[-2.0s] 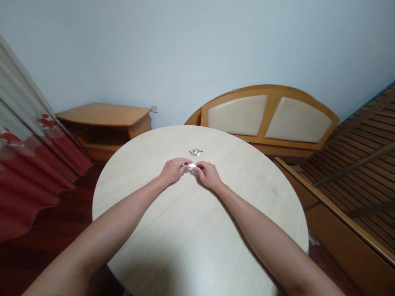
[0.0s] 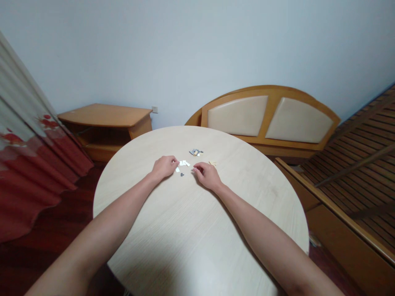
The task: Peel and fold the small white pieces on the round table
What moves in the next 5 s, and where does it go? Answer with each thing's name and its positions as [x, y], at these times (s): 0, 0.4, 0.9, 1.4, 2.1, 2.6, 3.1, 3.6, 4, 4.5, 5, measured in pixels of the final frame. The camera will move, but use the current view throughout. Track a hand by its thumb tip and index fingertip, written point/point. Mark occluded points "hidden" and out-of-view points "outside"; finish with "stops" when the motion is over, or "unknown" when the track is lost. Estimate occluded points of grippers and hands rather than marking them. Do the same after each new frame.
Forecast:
small grey piece: hidden hidden hidden hidden [217, 154] [226, 162] [223, 162] [210, 161] [193, 168] stops
left hand: [178, 163]/[177, 165] [179, 161]/[178, 164] [186, 169]/[183, 169] [183, 171]/[180, 173] [182, 167]/[179, 173] [182, 166]/[179, 172] [182, 165]/[179, 171] [186, 164]/[185, 166] [191, 172]/[193, 171] stops
right hand: [195, 170]/[193, 169] [194, 170]/[192, 169] [194, 170]/[192, 169] [192, 172]/[189, 166] [220, 157]/[217, 153] [230, 165]/[226, 162] [225, 165]/[223, 162] [212, 163]/[210, 161] [193, 170]/[194, 168] [193, 172]/[193, 169] [192, 173]/[190, 170]

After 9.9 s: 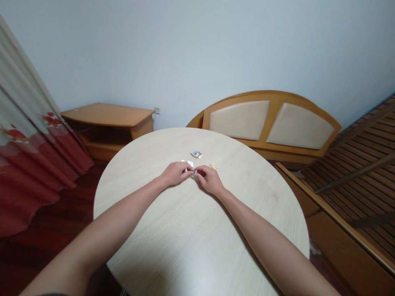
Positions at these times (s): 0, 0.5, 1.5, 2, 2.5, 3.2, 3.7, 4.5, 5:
small grey piece: [195, 172] [182, 170] [182, 176] stops
small cream and white piece: hidden hidden hidden [200, 154] [202, 153] [192, 169] stops
left hand: [192, 173]/[193, 173] [181, 171]/[183, 172] [178, 173]/[179, 174] [177, 169]/[179, 171] [180, 166]/[182, 168] [192, 171]/[192, 172] stops
right hand: [195, 174]/[193, 172] [194, 174]/[193, 171] [196, 172]/[195, 171] [204, 159]/[201, 158] [205, 157]/[201, 153] [195, 171]/[192, 171] [194, 173]/[191, 171] [195, 171]/[192, 169] [195, 170]/[193, 169]

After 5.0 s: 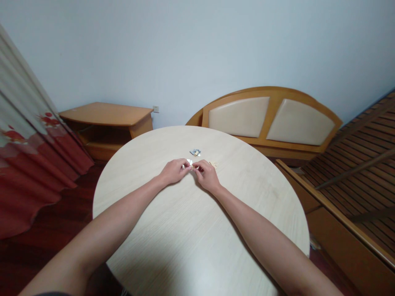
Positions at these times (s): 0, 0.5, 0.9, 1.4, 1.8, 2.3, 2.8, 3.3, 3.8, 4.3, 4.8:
thin tan strip: hidden hidden hidden hidden [194, 167] [212, 159] [214, 164] stops
right hand: [194, 169]/[192, 168] [194, 168]/[191, 166] [193, 168]/[191, 166] [194, 168]/[191, 166] [194, 168]/[191, 166] [211, 160]/[211, 159] [218, 162]/[218, 165] [199, 159]/[200, 155] [196, 155]/[195, 150] [192, 168]/[194, 162] [191, 169]/[190, 167]

